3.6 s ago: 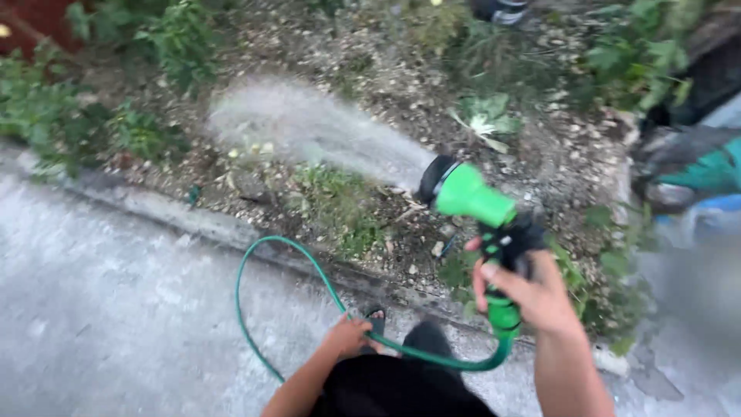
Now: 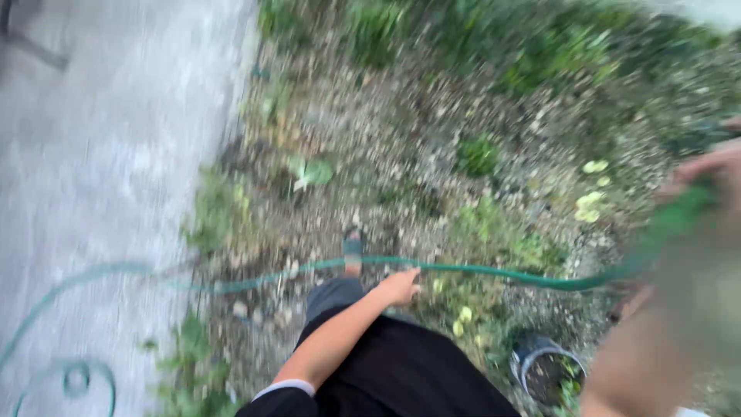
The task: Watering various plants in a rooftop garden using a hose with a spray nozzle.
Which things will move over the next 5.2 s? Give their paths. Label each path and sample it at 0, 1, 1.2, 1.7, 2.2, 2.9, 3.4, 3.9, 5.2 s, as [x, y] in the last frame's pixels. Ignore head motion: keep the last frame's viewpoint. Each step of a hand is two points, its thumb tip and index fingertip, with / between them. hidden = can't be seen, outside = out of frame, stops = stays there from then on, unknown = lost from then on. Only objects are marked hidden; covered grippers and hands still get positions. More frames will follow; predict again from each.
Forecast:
green and black spray nozzle: hidden [483, 19] [511, 7] [565, 9] outside outside outside outside [698, 45]
green garden hose: [411, 265] [467, 108] [503, 89] [516, 76] [518, 22] [525, 18] [538, 25] [547, 45] [577, 58]
left hand: [417, 288]/[417, 269] [450, 83]/[466, 92] [477, 48]/[495, 60] [529, 46]/[522, 44] outside outside [565, 1]/outside [616, 3]/[619, 13] [567, 84]/[589, 86]

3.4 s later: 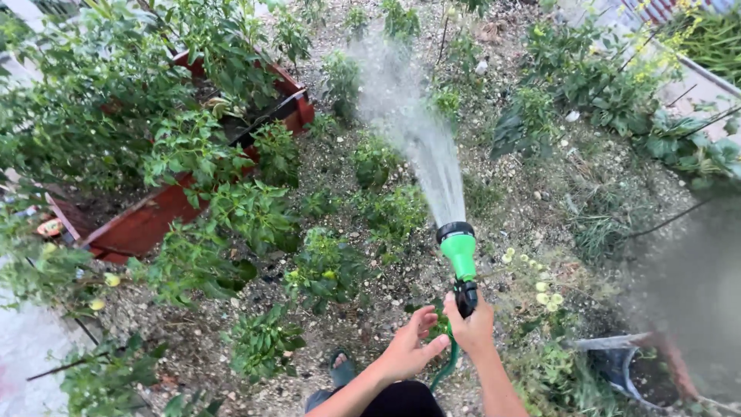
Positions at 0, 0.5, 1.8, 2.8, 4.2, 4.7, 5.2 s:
green and black spray nozzle: [461, 262] [489, 257] [543, 273] [642, 327] [555, 322] [536, 305] [499, 290]
green garden hose: [446, 368] [468, 372] [497, 362] [545, 398] [501, 408] [493, 404] [482, 395]
left hand: [445, 341]/[433, 308] [493, 341]/[475, 297] outside [506, 386]/[518, 378] [409, 406]/[413, 385] unknown
right hand: [447, 298]/[451, 293] [476, 294]/[477, 279] [517, 300]/[521, 306] [601, 337]/[611, 330] [535, 345]/[540, 350] [517, 330]/[521, 331] [487, 321]/[490, 315]

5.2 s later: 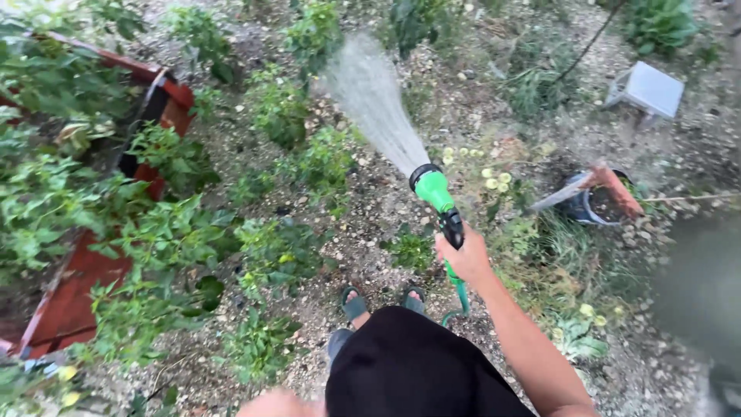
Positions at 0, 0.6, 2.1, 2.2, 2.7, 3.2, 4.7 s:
green and black spray nozzle: [439, 200] [374, 148] [284, 167] [277, 177] [250, 220] [308, 224] [257, 383]
green garden hose: [459, 306] [412, 266] [355, 255] [353, 257] [332, 281] [371, 307] [376, 391]
right hand: [439, 236]/[440, 229] [373, 175]/[379, 175] [293, 194]/[298, 192] [289, 199]/[293, 198] [269, 245]/[272, 239] [322, 264]/[318, 253] [295, 408]/[296, 392]

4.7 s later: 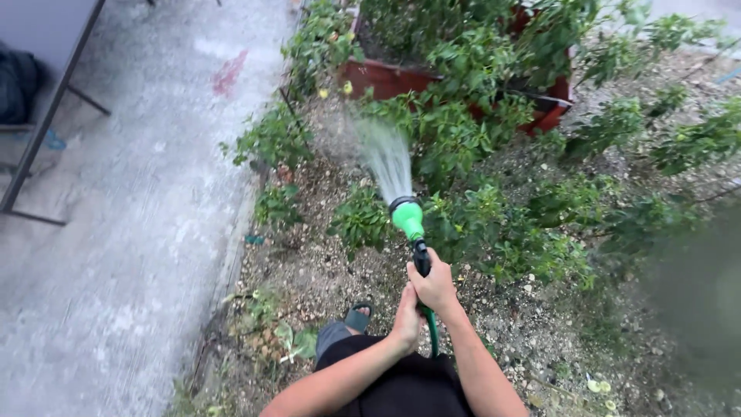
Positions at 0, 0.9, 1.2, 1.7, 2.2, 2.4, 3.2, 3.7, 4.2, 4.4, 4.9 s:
green and black spray nozzle: [411, 229] [354, 193] [348, 173] [344, 174] [399, 180] [408, 181] [458, 212] [533, 235] [511, 231] [475, 220] [421, 241]
green garden hose: [433, 336] [402, 326] [398, 302] [398, 296] [407, 306] [411, 303] [435, 290] [468, 319] [482, 315] [461, 318] [433, 328]
left hand: [411, 288]/[423, 278] [374, 265]/[369, 261] [361, 289]/[367, 290] [356, 313]/[358, 317] [346, 322]/[349, 323] [354, 312]/[357, 319] [445, 239]/[445, 233] [532, 276]/[511, 250] [515, 280]/[490, 254] [482, 269]/[459, 247] [432, 285]/[413, 271]
right hand: [409, 264]/[418, 263] [360, 218]/[367, 208] [354, 195]/[360, 187] [355, 196]/[359, 189] [396, 201]/[403, 198] [406, 202]/[414, 194] [441, 231]/[445, 234] [509, 254]/[511, 252] [494, 254]/[495, 251] [461, 246]/[464, 244] [416, 264]/[422, 263]

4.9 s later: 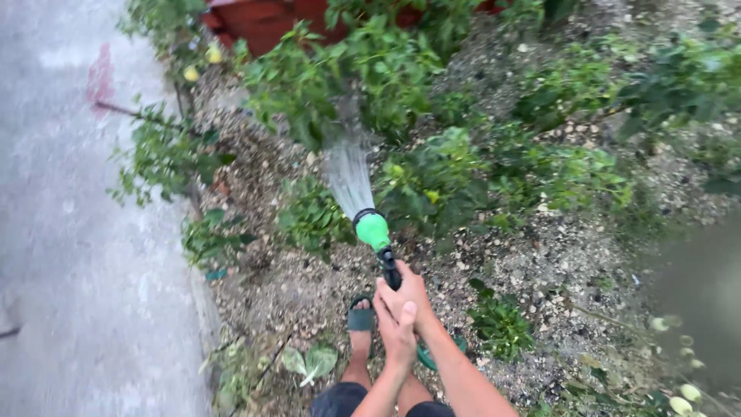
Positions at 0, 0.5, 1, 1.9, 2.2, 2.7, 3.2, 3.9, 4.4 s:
green and black spray nozzle: [377, 241] [362, 306] [385, 315] [474, 317] [494, 327] [544, 390] [525, 380] [609, 407] [597, 398]
green garden hose: [428, 361] [470, 362] [490, 376] [536, 402] [529, 410] outside outside outside outside
left hand: [408, 305]/[382, 282] [399, 361]/[378, 339] [413, 376]/[391, 353] [487, 390]/[461, 358] [490, 390]/[464, 363] outside/[503, 410] outside/[484, 399] outside/[563, 408] outside/[549, 401]
right hand: [380, 278]/[389, 270] [373, 340]/[380, 322] [391, 351]/[396, 338] [460, 354]/[466, 350] [468, 352]/[470, 354] [512, 398]/[510, 404] [493, 385]/[489, 396] [569, 404]/[567, 409] [561, 396]/[556, 407]

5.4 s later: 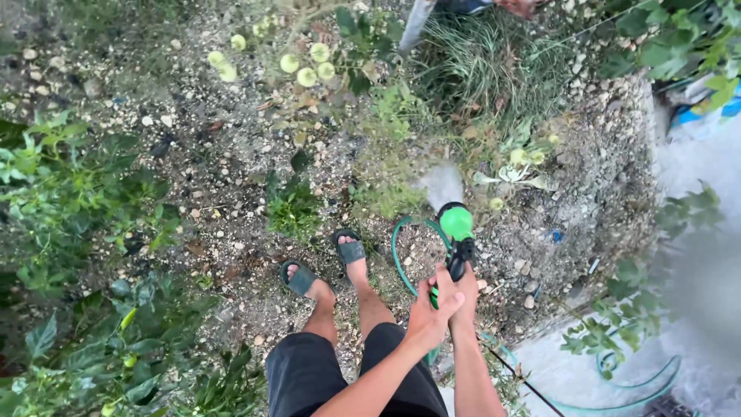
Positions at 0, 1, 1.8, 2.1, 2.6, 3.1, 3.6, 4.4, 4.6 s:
green and black spray nozzle: [457, 235] [486, 149] [447, 145] [368, 156] [213, 171] [146, 353] [215, 288] [305, 146] [292, 159]
green garden hose: [396, 249] [418, 251] [451, 289] [408, 339] [310, 385] outside outside [388, 407] outside
left hand: [459, 297]/[436, 283] [481, 206]/[456, 198] [416, 217]/[423, 200] [349, 252]/[363, 223] [233, 312]/[240, 262] outside/[74, 256] [135, 197]/[189, 220] [399, 355]/[322, 237] [413, 370]/[322, 249]
right hand: [442, 265]/[445, 268] [469, 171]/[469, 177] [433, 193]/[434, 184] [359, 226]/[357, 211] [241, 253]/[249, 225] outside/[201, 379] [247, 374]/[251, 335] [311, 240]/[337, 213] [307, 254]/[336, 226]

